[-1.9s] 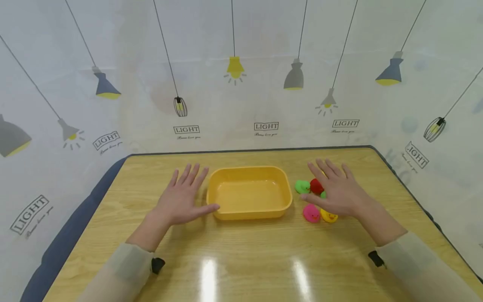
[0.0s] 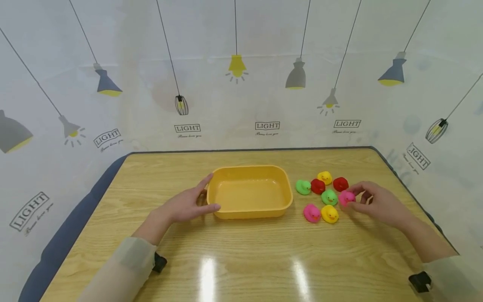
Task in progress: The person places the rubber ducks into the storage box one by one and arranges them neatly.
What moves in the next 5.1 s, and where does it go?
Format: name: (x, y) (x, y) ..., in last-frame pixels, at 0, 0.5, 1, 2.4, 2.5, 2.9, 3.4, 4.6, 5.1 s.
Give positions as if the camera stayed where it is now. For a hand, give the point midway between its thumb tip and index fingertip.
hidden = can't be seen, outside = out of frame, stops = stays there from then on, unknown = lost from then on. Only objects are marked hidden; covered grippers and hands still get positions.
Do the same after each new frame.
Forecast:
pink rubber duck: (346, 198) (308, 180) (264, 177) (224, 188) stops
right hand: (341, 197) (307, 182) (264, 177) (227, 186) (227, 186) (226, 185) (226, 185) (272, 176) (310, 188)

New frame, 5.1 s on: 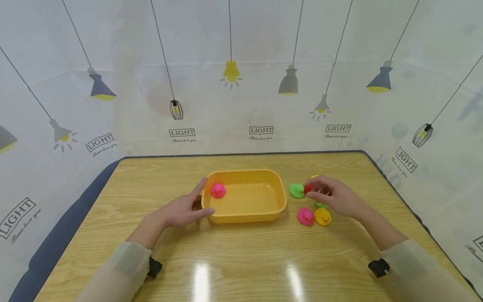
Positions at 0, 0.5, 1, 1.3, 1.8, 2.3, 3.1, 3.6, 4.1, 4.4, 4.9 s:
yellow rubber duck: (323, 216) (323, 216) (323, 217) (323, 216) (322, 216) (324, 213) (301, 201) (280, 191) (257, 188) (248, 189) (235, 191)
right hand: (304, 190) (320, 209) (322, 213) (320, 214) (320, 214) (322, 212) (302, 201) (281, 191) (259, 188) (249, 188) (238, 189)

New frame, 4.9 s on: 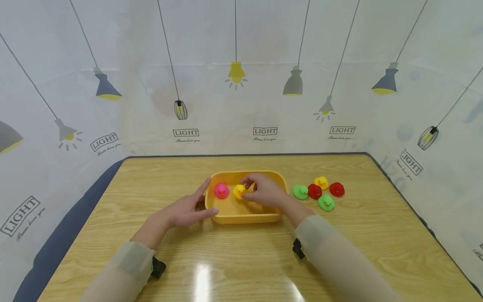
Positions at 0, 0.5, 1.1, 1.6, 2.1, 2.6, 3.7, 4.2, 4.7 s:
right hand: (241, 190) (239, 190) (239, 190) (239, 189) (239, 189) (239, 189) (241, 188) (259, 186) (291, 193)

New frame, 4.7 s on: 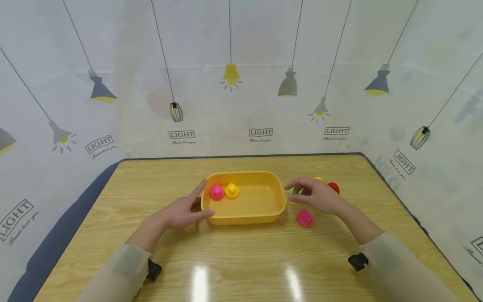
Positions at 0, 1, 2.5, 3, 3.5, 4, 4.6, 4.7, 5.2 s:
pink rubber duck: (305, 218) (305, 218) (294, 197) (270, 189) (251, 189) (245, 186) (248, 187) stops
right hand: (286, 193) (306, 214) (294, 196) (270, 190) (251, 188) (244, 185) (246, 185) (247, 186) (246, 190)

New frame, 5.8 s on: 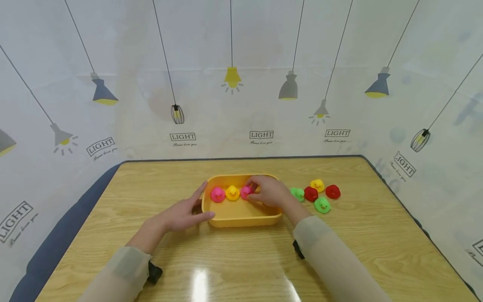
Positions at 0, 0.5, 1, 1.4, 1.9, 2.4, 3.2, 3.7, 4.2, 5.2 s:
green rubber duck: (322, 206) (322, 206) (322, 206) (322, 206) (322, 206) (322, 206) (322, 204) (322, 204) (317, 202) (273, 185)
right hand: (246, 192) (246, 192) (246, 188) (251, 179) (284, 187) (314, 196) (319, 202) (319, 202) (314, 201) (273, 184)

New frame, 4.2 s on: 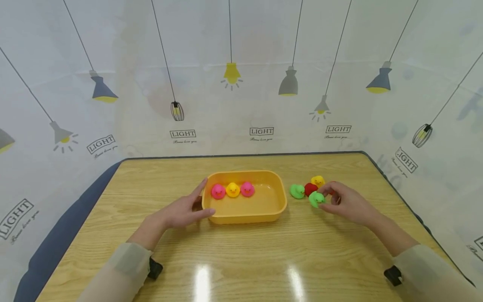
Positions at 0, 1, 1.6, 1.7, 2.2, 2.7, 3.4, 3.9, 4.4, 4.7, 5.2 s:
green rubber duck: (317, 199) (273, 182) (261, 184) (261, 185) (262, 188) stops
right hand: (315, 198) (273, 181) (261, 182) (262, 182) (261, 185) (261, 187) (260, 187) (263, 179) (290, 180) (312, 185) (335, 190)

